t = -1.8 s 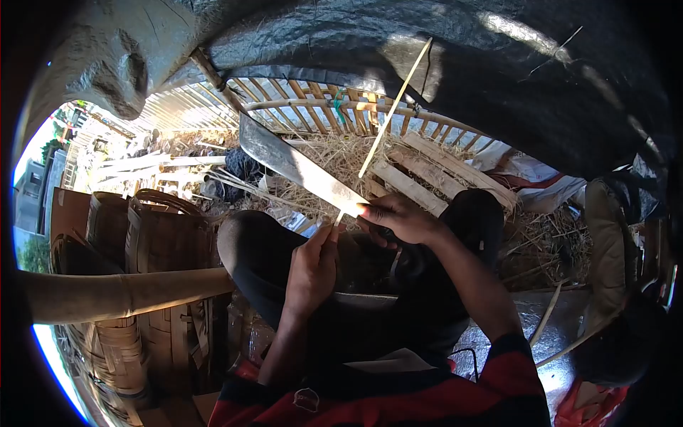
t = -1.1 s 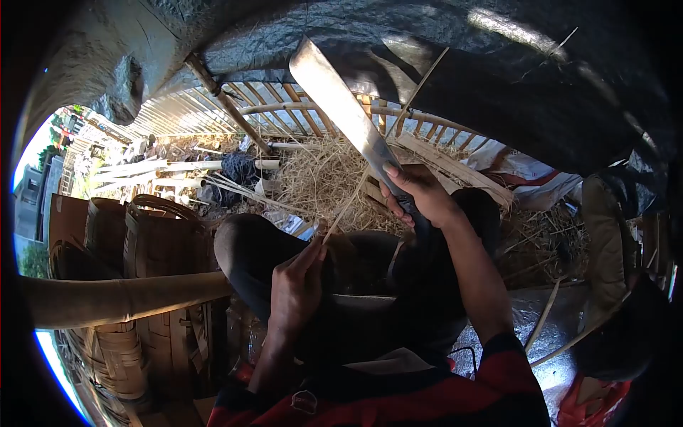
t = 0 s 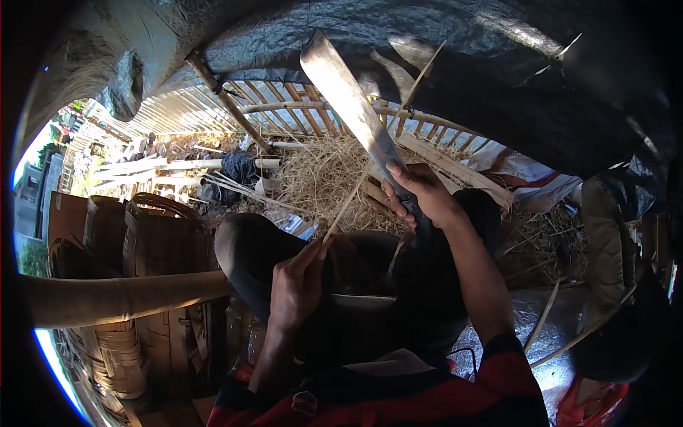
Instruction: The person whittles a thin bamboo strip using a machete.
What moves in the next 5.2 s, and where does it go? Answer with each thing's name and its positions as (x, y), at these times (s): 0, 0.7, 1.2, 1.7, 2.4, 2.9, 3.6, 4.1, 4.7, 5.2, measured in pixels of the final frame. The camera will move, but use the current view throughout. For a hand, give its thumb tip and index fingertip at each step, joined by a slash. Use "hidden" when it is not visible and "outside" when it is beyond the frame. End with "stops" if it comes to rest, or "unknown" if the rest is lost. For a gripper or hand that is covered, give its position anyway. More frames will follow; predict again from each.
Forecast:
machete with black handle: (368, 130) (359, 139) (362, 141) (382, 121) (360, 143) (353, 151) (333, 170) (342, 149) (338, 147) (384, 123)
thin bamboo strip: (382, 145) (377, 147) (380, 152) (384, 146) (386, 148) (388, 149) (389, 143) (385, 145) (384, 146) (378, 158)
left hand: (322, 250)/(323, 240) (320, 253)/(321, 240) (321, 254)/(326, 250) (320, 256)/(322, 246) (323, 254)/(327, 245) (326, 256)/(330, 248) (329, 249)/(333, 244) (329, 246)/(333, 240) (328, 246)/(335, 237) (333, 277)/(335, 262)
right hand: (395, 163)/(392, 196) (391, 172)/(395, 201) (394, 175)/(397, 206) (401, 159)/(401, 192) (397, 168)/(398, 201) (386, 182)/(391, 214) (376, 191)/(382, 222) (379, 181)/(381, 213) (378, 183)/(380, 212) (378, 167)/(363, 177)

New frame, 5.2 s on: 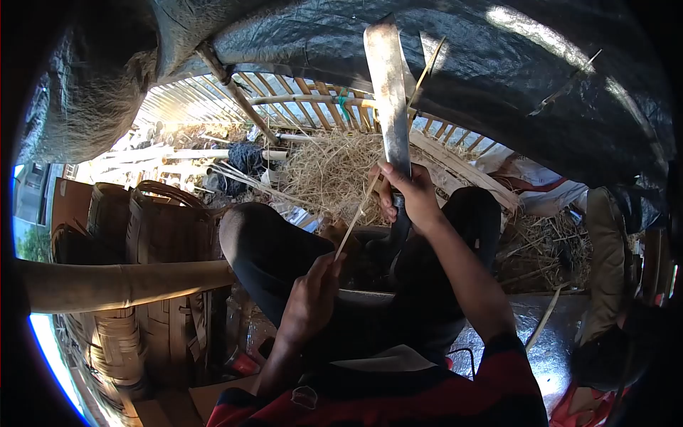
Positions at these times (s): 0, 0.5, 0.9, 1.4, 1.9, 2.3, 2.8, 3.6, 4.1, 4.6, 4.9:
machete with black handle: (394, 120) (348, 137) (349, 139) (343, 136) (352, 129) (339, 143) (330, 157) (394, 117) (337, 153) (351, 134) (415, 112)
thin bamboo strip: (386, 155) (372, 156) (375, 147) (379, 139) (382, 135) (380, 134) (385, 133) (374, 146) (385, 138) (391, 136) (391, 149)
left hand: (336, 272)/(339, 257) (314, 275)/(320, 268) (318, 267)/(326, 260) (318, 255)/(321, 246) (321, 251)/(325, 241) (326, 250)/(329, 240) (333, 245)/(336, 238) (314, 273)/(321, 263) (321, 258)/(327, 251) (321, 250)/(326, 241) (325, 260)/(331, 252)
right hand: (386, 164)/(370, 172) (382, 176)/(367, 200) (384, 182)/(370, 209) (383, 177)/(373, 203) (384, 171)/(372, 203) (374, 180)/(366, 211) (370, 188)/(364, 218) (410, 151)/(388, 169) (378, 186)/(370, 213) (381, 171)/(369, 200) (408, 146)/(397, 162)

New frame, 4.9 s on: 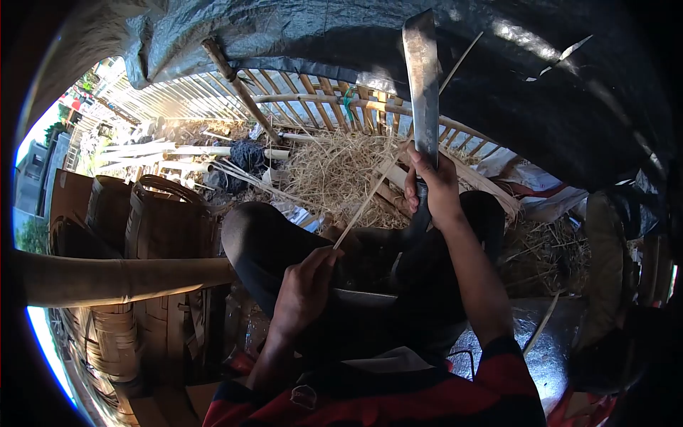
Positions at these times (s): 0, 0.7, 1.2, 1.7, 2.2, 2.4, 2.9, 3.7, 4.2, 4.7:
machete with black handle: (426, 115) (354, 137) (362, 132) (332, 120) (330, 225) (342, 168) (347, 159) (344, 192) (388, 90) (327, 201)
thin bamboo strip: (401, 152) (378, 159) (383, 164) (369, 161) (403, 118) (389, 116) (385, 123) (377, 137) stops
left hand: (332, 260)/(338, 252) (356, 236)/(361, 248) (347, 258)/(355, 272) (317, 257)/(330, 262) (351, 232)/(356, 233) (346, 205)/(352, 222) (351, 212)/(352, 227) (339, 214)/(342, 233) (343, 219)/(344, 236) (351, 216)/(351, 236)
right hand: (418, 149)/(406, 164) (365, 207)/(368, 223) (373, 212)/(371, 205) (372, 224)/(377, 211) (398, 197)/(398, 179) (419, 176)/(418, 157) (414, 169)/(420, 157) (403, 184)/(403, 167) (441, 136)/(452, 131) (383, 190)/(390, 173)

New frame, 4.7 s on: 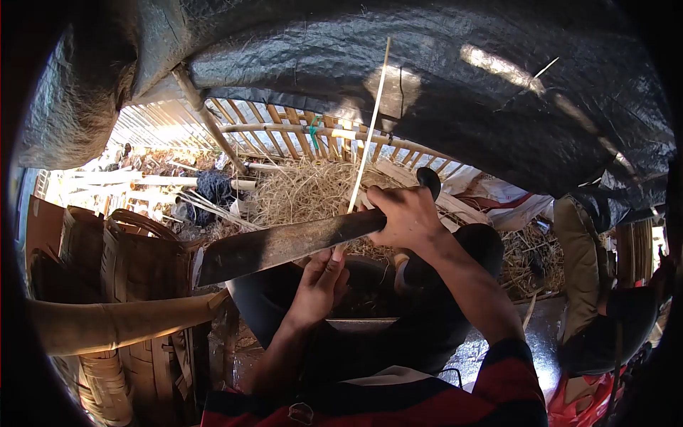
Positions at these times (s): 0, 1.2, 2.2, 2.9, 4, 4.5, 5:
machete with black handle: (315, 237) (322, 232) (319, 234) (334, 220) (318, 235) (331, 227) (319, 238)
right hand: (368, 222)/(375, 206) (375, 224)/(378, 203) (363, 221)/(371, 201) (382, 213)/(384, 190) (366, 226)/(372, 204) (378, 220)/(383, 194) (367, 224)/(376, 206)

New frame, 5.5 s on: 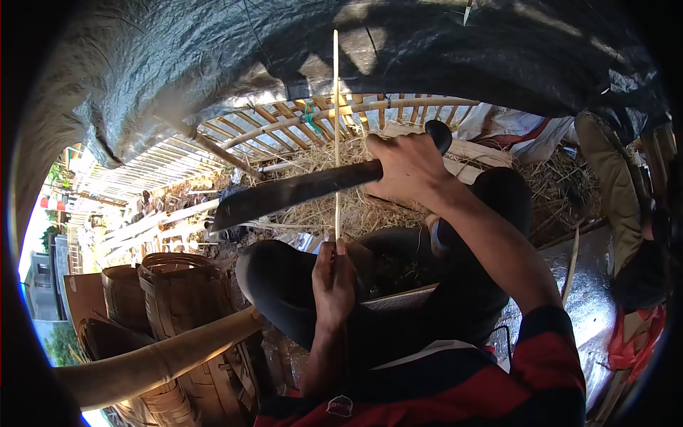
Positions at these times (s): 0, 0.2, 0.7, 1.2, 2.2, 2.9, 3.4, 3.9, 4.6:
machete with black handle: (329, 181) (322, 163) (319, 215) (319, 246) (325, 253) (325, 176) (323, 239) (325, 218) (334, 168)
thin bamboo strip: (337, 160) (337, 149) (338, 161) (338, 163) (332, 165) (324, 157) (321, 166) (326, 166) (326, 160)
left hand: (341, 246)/(347, 259) (341, 246)/(349, 252) (343, 241)/(356, 235) (342, 237)/(353, 237) (344, 246)/(351, 239) (335, 242)/(343, 227) (330, 249)/(342, 255) (334, 247)/(345, 239) (333, 250)/(344, 238)
right hand: (375, 179)/(378, 151) (371, 174)/(381, 149) (370, 201)/(366, 174) (357, 221)/(365, 199) (369, 227)/(370, 208) (374, 180)/(385, 164) (370, 213)/(365, 190) (380, 202)/(381, 180) (384, 172)/(390, 148)

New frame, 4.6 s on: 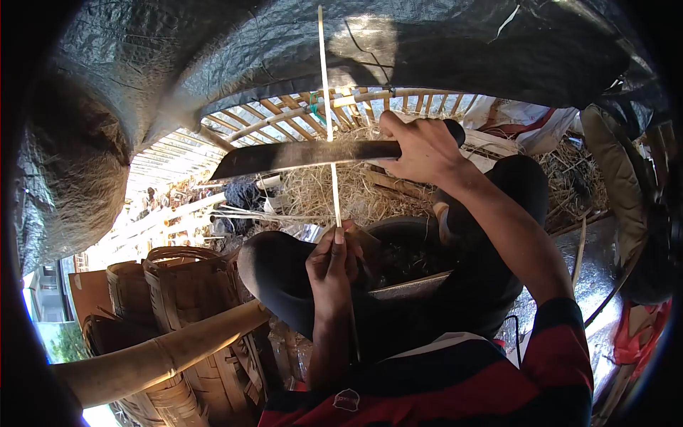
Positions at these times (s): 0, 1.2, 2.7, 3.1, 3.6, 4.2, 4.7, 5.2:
machete with black handle: (339, 153) (331, 215) (335, 206) (333, 174) (332, 207) (331, 215) (328, 225) (328, 187)
thin bamboo strip: (331, 144) (340, 153) (346, 155) (348, 150) (349, 150) (348, 152) (343, 148) (343, 144)
left hand: (339, 235)/(351, 224) (342, 237)/(357, 238) (342, 232)/(356, 238) (346, 239)/(359, 242) (347, 232)/(360, 240) (353, 234)/(364, 236) (346, 240)/(353, 246) (345, 241)/(354, 249)
right hand: (390, 156)/(395, 132) (382, 182)/(380, 157) (380, 170)/(378, 144) (388, 172)/(391, 134) (383, 178)/(379, 149) (376, 183)/(375, 153) (376, 180)/(372, 155) (373, 164)/(385, 135)

